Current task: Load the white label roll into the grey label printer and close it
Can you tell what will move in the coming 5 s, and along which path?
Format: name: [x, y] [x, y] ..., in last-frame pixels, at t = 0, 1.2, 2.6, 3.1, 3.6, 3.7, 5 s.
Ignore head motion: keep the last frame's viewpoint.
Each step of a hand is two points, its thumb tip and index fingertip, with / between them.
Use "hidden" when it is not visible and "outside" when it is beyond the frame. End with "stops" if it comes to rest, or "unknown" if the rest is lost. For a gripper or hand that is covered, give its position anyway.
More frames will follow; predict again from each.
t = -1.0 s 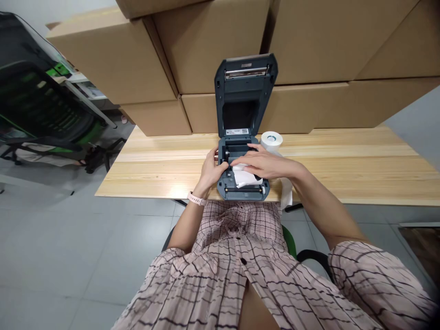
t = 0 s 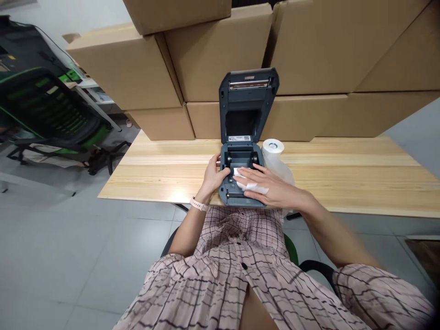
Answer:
grey label printer's hinged lid: [246, 105] [246, 105] [251, 113] [244, 168] [244, 169] [244, 168] [249, 154]
left hand: [228, 169]/[224, 153] [231, 168]/[225, 153] [239, 206]/[213, 172] [234, 185]/[220, 161] [222, 202]/[225, 208] [232, 208]/[238, 227] [210, 173]/[219, 155]
right hand: [245, 196]/[233, 178] [244, 200]/[231, 197] [311, 72]/[264, 93] [254, 185]/[242, 181] [259, 188]/[246, 176] [261, 188]/[247, 176] [277, 183]/[282, 149]

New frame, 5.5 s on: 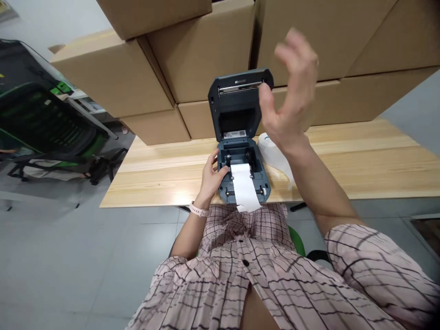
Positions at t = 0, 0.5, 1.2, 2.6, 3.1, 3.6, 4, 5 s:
small narrow white paper roll: [240, 171] [241, 170] [312, 162] [283, 157] stops
large wide white label roll: [266, 143] [266, 143] [266, 143] [247, 151] [237, 162] [238, 159] stops
left hand: [229, 167]/[221, 149] [227, 164]/[214, 141] [226, 163]/[216, 142] unknown
right hand: [256, 91]/[255, 63] [235, 172]/[225, 167] [310, 164]/[309, 151] [253, 164]/[242, 147] [232, 173]/[231, 159] [258, 220]/[235, 184] [249, 205]/[233, 187] [262, 189]/[250, 182]

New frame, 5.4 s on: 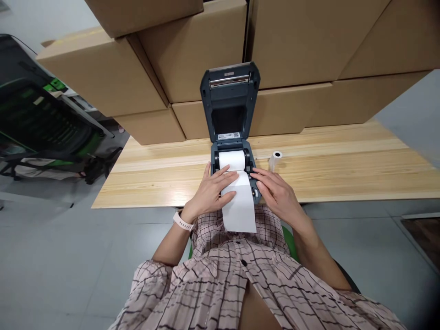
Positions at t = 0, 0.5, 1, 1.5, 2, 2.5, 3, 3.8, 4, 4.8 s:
grey label printer's hinged lid: [230, 101] [230, 101] [230, 101] [230, 101] [230, 101] [236, 148] [235, 168] stops
large wide white label roll: [232, 161] [233, 162] [232, 164] [233, 164] [232, 165] [231, 172] stops
left hand: [236, 192]/[241, 176] [239, 212]/[243, 186] [247, 218]/[246, 186] [258, 217]/[252, 183] [257, 213]/[251, 187] [208, 222]/[219, 217] [222, 181]/[206, 161] [241, 225]/[242, 228] [235, 223]/[233, 230] [225, 200]/[210, 174]
right hand: [259, 184]/[249, 175] [260, 183]/[248, 176] [259, 184]/[248, 176] [259, 185]/[248, 176] [282, 46]/[271, 37] [261, 140]/[240, 137] [252, 182]/[241, 177] [253, 182]/[243, 182] [249, 182]/[238, 180] [235, 193]/[234, 177]

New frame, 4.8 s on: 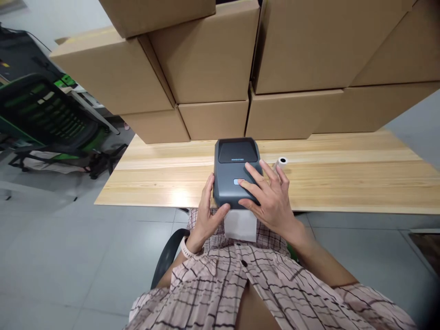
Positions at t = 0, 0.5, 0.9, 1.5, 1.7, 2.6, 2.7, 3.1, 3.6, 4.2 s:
grey label printer's hinged lid: [237, 172] [238, 172] [238, 172] [237, 121] [235, 110] [237, 105] stops
small narrow white paper roll: [282, 163] [282, 163] [282, 163] [282, 163] [282, 163] [282, 163] [282, 163] [282, 163] [282, 163] [303, 165]
large wide white label roll: [236, 177] [236, 177] [236, 177] [236, 177] [236, 177] [242, 165] [260, 156] [273, 144] [268, 148] [268, 148]
left hand: [227, 204]/[213, 176] [227, 203]/[212, 176] [219, 201]/[212, 179] [219, 165]/[214, 151] [223, 172]/[218, 155] [219, 172]/[217, 151] stops
right hand: [238, 197]/[238, 181] [260, 190]/[257, 171] [265, 194]/[265, 172] [266, 110]/[269, 79] [259, 79]/[270, 55] [244, 174]/[223, 149] [263, 168]/[239, 136] [269, 149]/[264, 126] [281, 155]/[280, 135] [300, 170]/[286, 157]

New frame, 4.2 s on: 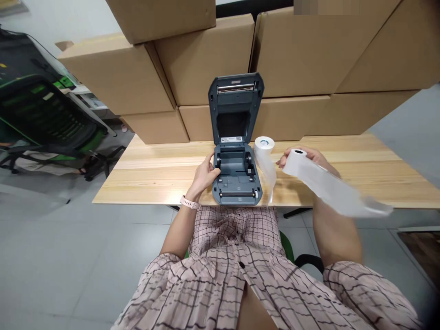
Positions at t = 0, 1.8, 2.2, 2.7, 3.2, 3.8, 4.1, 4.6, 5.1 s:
grey label printer's hinged lid: [234, 108] [234, 108] [234, 108] [234, 108] [234, 108] [234, 108] [234, 108] [236, 106] [237, 164]
small narrow white paper roll: [296, 161] [234, 174] stops
left hand: [217, 170]/[216, 151] [224, 168]/[219, 148] [224, 169]/[218, 148] [225, 168]/[218, 149] [226, 168]/[218, 149] [226, 168]/[219, 150] [229, 171]/[217, 152] [235, 199]/[207, 175] [234, 208]/[204, 177]
right hand: [292, 165]/[280, 154] [238, 191]/[226, 187] [240, 195]/[226, 190] [245, 196]/[228, 190] [244, 194]/[225, 194] [241, 196]/[227, 197] [236, 206]/[227, 202] [288, 72]/[251, 96] [259, 174]/[243, 161]

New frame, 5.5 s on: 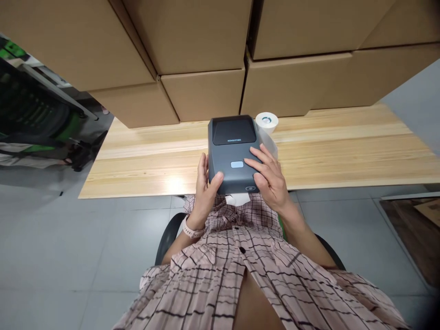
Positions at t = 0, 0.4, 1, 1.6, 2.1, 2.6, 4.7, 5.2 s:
grey label printer's hinged lid: [234, 154] [234, 155] [235, 153] [236, 154] [237, 99] [232, 75] stops
large wide white label roll: [266, 125] [266, 125] [266, 125] [266, 125] [266, 125] hidden [279, 111] [232, 148]
left hand: [221, 172]/[204, 152] [211, 184]/[206, 171] [247, 196]/[245, 216] [202, 176]/[205, 159] [210, 144]/[206, 130] [221, 151]/[213, 132] unknown
right hand: [255, 174]/[242, 162] [257, 173]/[242, 162] [253, 172]/[241, 163] [251, 183]/[244, 157] [280, 97]/[277, 36] [256, 93]/[248, 110] [272, 117]/[267, 101] [229, 160]/[225, 144]

